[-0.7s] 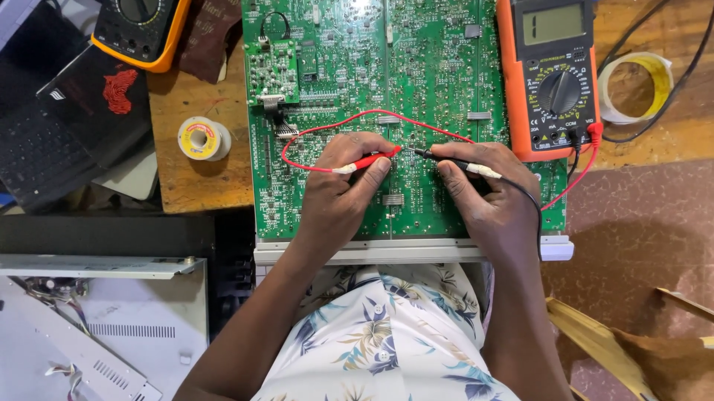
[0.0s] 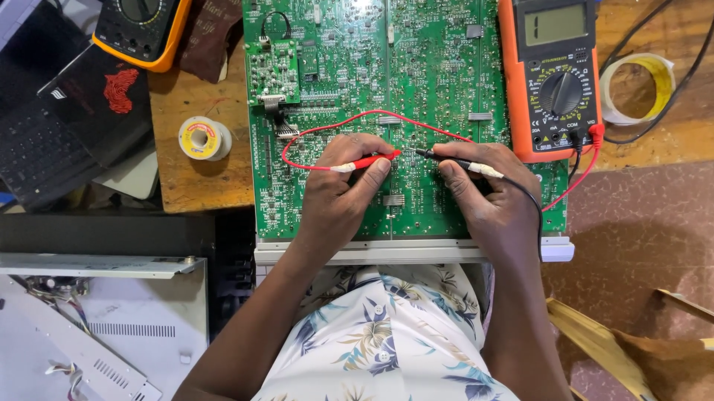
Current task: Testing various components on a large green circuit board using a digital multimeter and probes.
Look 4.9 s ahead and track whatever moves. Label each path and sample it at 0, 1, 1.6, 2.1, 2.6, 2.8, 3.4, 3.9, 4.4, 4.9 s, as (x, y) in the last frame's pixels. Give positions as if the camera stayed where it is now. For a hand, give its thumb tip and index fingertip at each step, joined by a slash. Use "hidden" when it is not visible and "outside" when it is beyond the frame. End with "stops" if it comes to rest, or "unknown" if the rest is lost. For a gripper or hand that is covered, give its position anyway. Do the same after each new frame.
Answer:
red multimeter probe: (367, 162) (367, 163) (367, 165) (370, 165) (372, 153) (367, 141) (403, 117) (422, 108) stops
black multimeter probe: (457, 163) (458, 160) (457, 162) (462, 166) (484, 146) (509, 131) (511, 115) (511, 115) (516, 107) (521, 108)
left hand: (385, 158)/(393, 153) (387, 157)/(395, 152) (388, 159)/(396, 155) (390, 164)/(397, 156) (394, 148)/(403, 143) (393, 134)/(400, 115) (425, 115)/(433, 94) (445, 106)/(455, 84) (446, 104)/(457, 84) (450, 110)/(463, 91)
right hand: (442, 159)/(438, 148) (443, 157)/(437, 144) (442, 161)/(437, 147) (445, 164)/(438, 150) (460, 141)/(455, 127) (491, 124)/(490, 106) (502, 106)/(500, 101) (503, 105)/(495, 103) (507, 95)/(502, 96) (514, 96)/(506, 99)

